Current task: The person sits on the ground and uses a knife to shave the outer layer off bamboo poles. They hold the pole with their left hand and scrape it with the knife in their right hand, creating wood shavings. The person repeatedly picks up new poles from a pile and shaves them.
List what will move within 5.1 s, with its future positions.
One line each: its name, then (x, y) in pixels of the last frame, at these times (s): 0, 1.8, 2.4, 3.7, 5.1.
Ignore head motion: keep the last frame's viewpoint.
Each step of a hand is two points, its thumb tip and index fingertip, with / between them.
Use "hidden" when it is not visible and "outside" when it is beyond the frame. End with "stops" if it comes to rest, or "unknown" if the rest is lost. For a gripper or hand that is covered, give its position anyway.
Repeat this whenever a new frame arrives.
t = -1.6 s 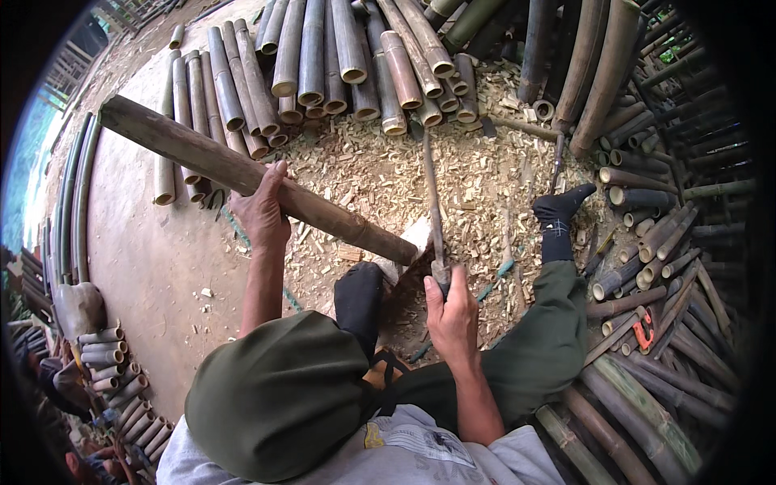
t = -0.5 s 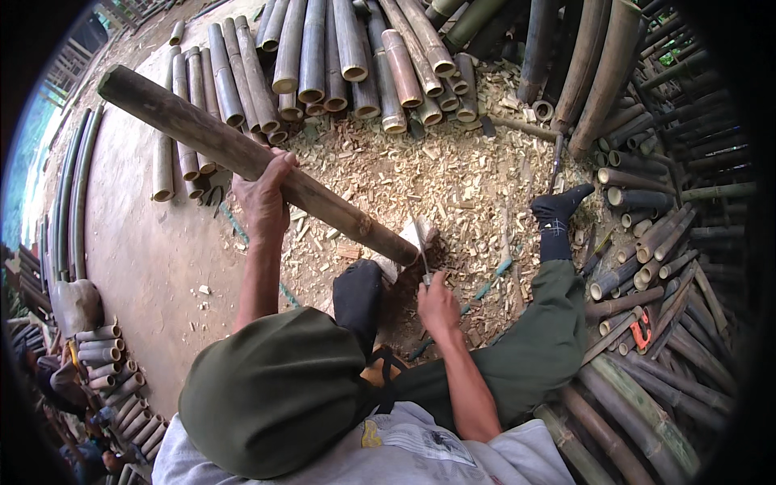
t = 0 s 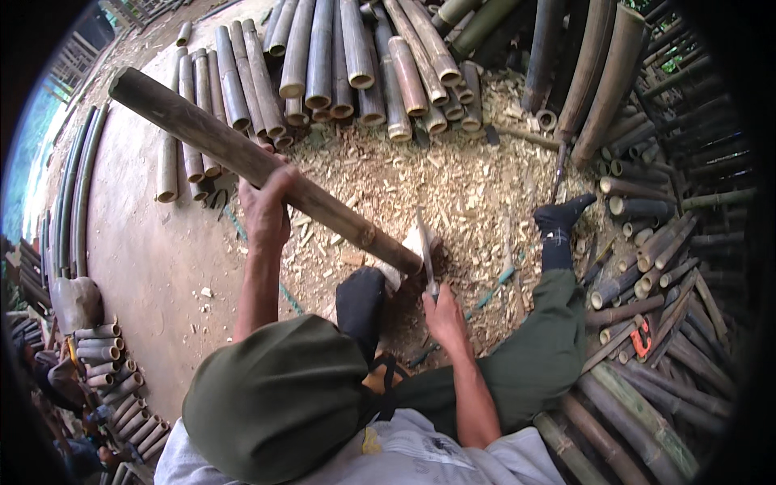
long knife with dark handle: (426, 255) (422, 252) (428, 221) (421, 249) (419, 256)
brown bamboo pole: (267, 172) (263, 185) (254, 180) (258, 188) (257, 192)
left hand: (287, 166)/(271, 153) (284, 165)/(269, 161) (282, 169)/(264, 161) (273, 170)/(257, 165) (268, 183)/(254, 161)

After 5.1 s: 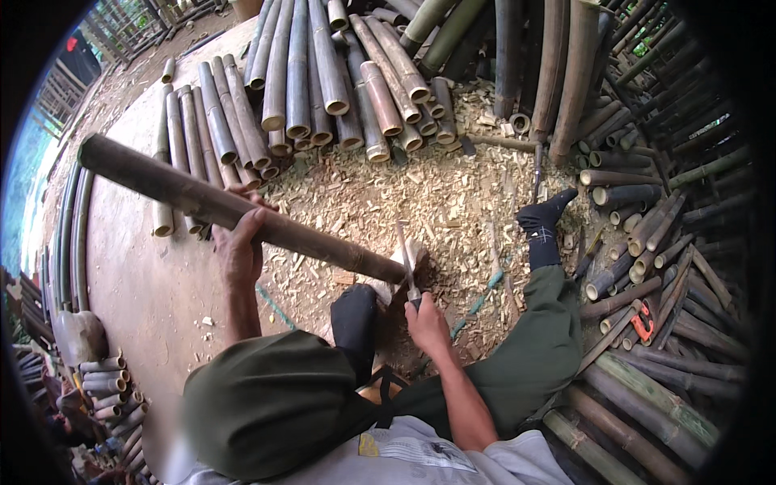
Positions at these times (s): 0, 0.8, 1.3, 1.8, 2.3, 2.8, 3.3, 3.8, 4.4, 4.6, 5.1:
long knife with dark handle: (406, 263) (447, 245) (455, 261) (450, 264) (450, 259) (457, 258) (458, 263) (452, 260) (455, 258) (463, 252) (435, 261)
brown bamboo pole: (245, 215) (256, 153) (336, 138) (356, 115) (380, 60) (380, 60) (391, 63) (375, 47) stops
left hand: (254, 206)/(240, 187) (345, 216)/(312, 181) (384, 241)/(370, 226) (383, 203)/(368, 192) (393, 269)/(382, 241) (392, 261)/(386, 235) (403, 138)/(394, 128) (403, 255)/(397, 236) (367, 253)/(364, 243) (298, 205)/(294, 205) (210, 186)/(202, 191)
right hand: (409, 298)/(423, 296) (436, 291)/(441, 292) (439, 293)/(454, 289) (435, 294)/(450, 293) (436, 292)/(447, 294) (440, 286)/(455, 284) (435, 295)/(448, 296) (435, 290)/(447, 291) (444, 288)/(455, 285) (442, 295)/(460, 286) (423, 301)/(443, 288)

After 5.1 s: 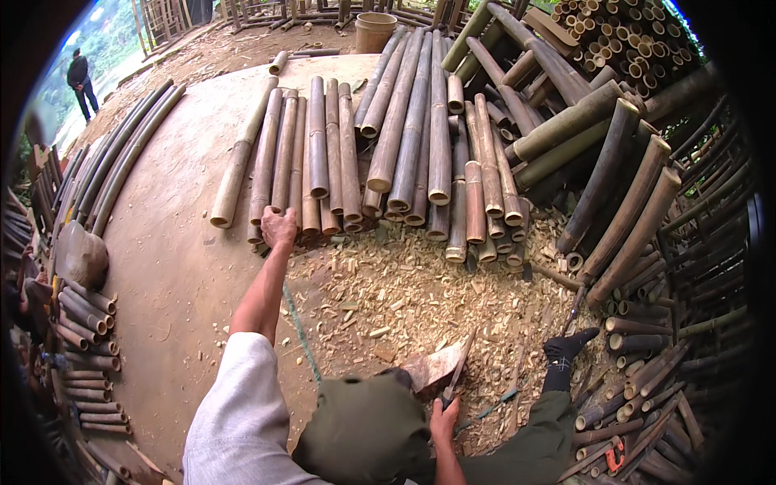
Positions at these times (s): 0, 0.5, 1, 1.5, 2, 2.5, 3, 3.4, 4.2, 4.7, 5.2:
long knife with dark handle: (460, 367) (458, 373) (462, 371) (459, 366) (461, 362) (470, 365) (452, 349) (452, 345) (448, 346) (469, 341) (472, 351)
brown bamboo pole with dark end: (348, 150) (348, 150) (348, 150) (346, 146) (339, 248) (342, 270) (323, 275) (323, 270) (328, 261) (335, 261) (330, 267)
left hand: (286, 211)/(275, 211) (317, 189)/(299, 179) (338, 227)/(321, 219) (348, 190)/(346, 191) (327, 196)/(322, 203) (329, 223)/(331, 219) (327, 236)/(316, 235) (331, 237)/(318, 232) (346, 238)/(332, 229) (355, 245)/(343, 230) (344, 239)/(327, 233)

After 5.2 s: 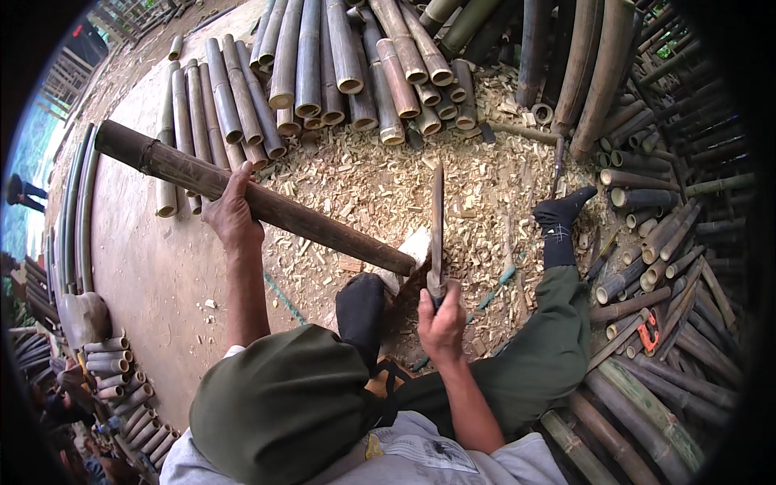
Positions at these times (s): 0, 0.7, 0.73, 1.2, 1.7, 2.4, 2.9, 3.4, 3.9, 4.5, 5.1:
long knife with dark handle: (436, 234) (417, 220) (421, 216) (424, 220) (441, 232) (407, 228) (428, 222) (437, 225) (415, 262) (419, 256) (422, 226)
left hand: (243, 167)/(230, 170) (240, 173)/(226, 165) (243, 173)/(228, 164) (249, 176)/(233, 161) (245, 169)/(232, 169) (248, 169)/(235, 161) (254, 166)/(242, 154) (246, 164)/(234, 166) (251, 167)/(240, 156) (247, 169)/(235, 168) (242, 172)/(237, 176)

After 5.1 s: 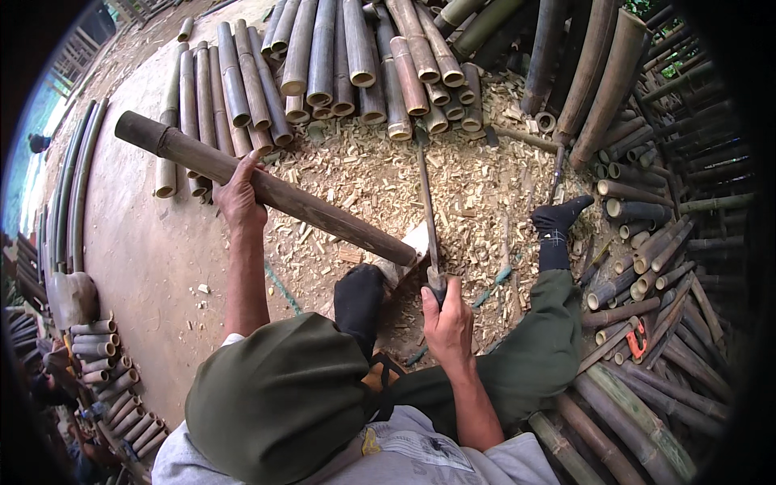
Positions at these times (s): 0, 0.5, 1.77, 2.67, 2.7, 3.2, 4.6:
long knife with dark handle: (429, 221) (435, 234) (439, 230) (415, 248) (416, 251) (447, 244) (442, 243)
brown bamboo pole with dark end: (267, 189) (268, 181) (260, 186) (180, 66) (194, 71) (276, 179) (271, 182)
left hand: (252, 153)/(246, 157) (259, 151)/(248, 149) (254, 161)/(241, 147) (218, 111)/(212, 100) (221, 111)/(218, 101) (259, 142)/(256, 146) (277, 158)/(264, 157)
right hand: (424, 290)/(438, 288) (419, 284)/(433, 283) (423, 286)/(439, 283) (412, 290)/(422, 290) (413, 292)/(423, 292) (438, 293)/(447, 292) (422, 292)/(436, 290)

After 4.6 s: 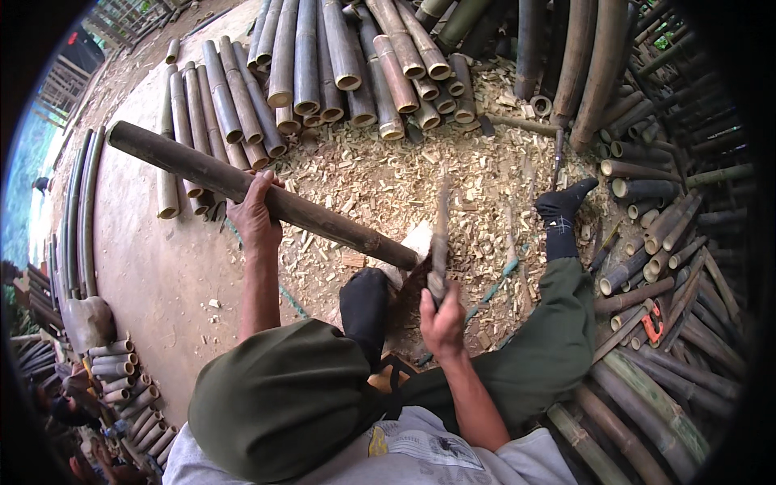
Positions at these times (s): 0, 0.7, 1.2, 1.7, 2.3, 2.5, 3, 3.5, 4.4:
long knife with dark handle: (440, 240) (426, 224) (441, 226) (437, 237) (422, 243) (431, 218) (426, 254) (418, 248) (421, 241)
left hand: (267, 173)/(255, 173) (250, 177)/(241, 180) (261, 183)/(248, 174) (252, 177)/(241, 181) (246, 179)/(240, 177) (252, 175)/(239, 178) (259, 173)/(247, 169) (260, 178)/(247, 162) (254, 174)/(242, 170)

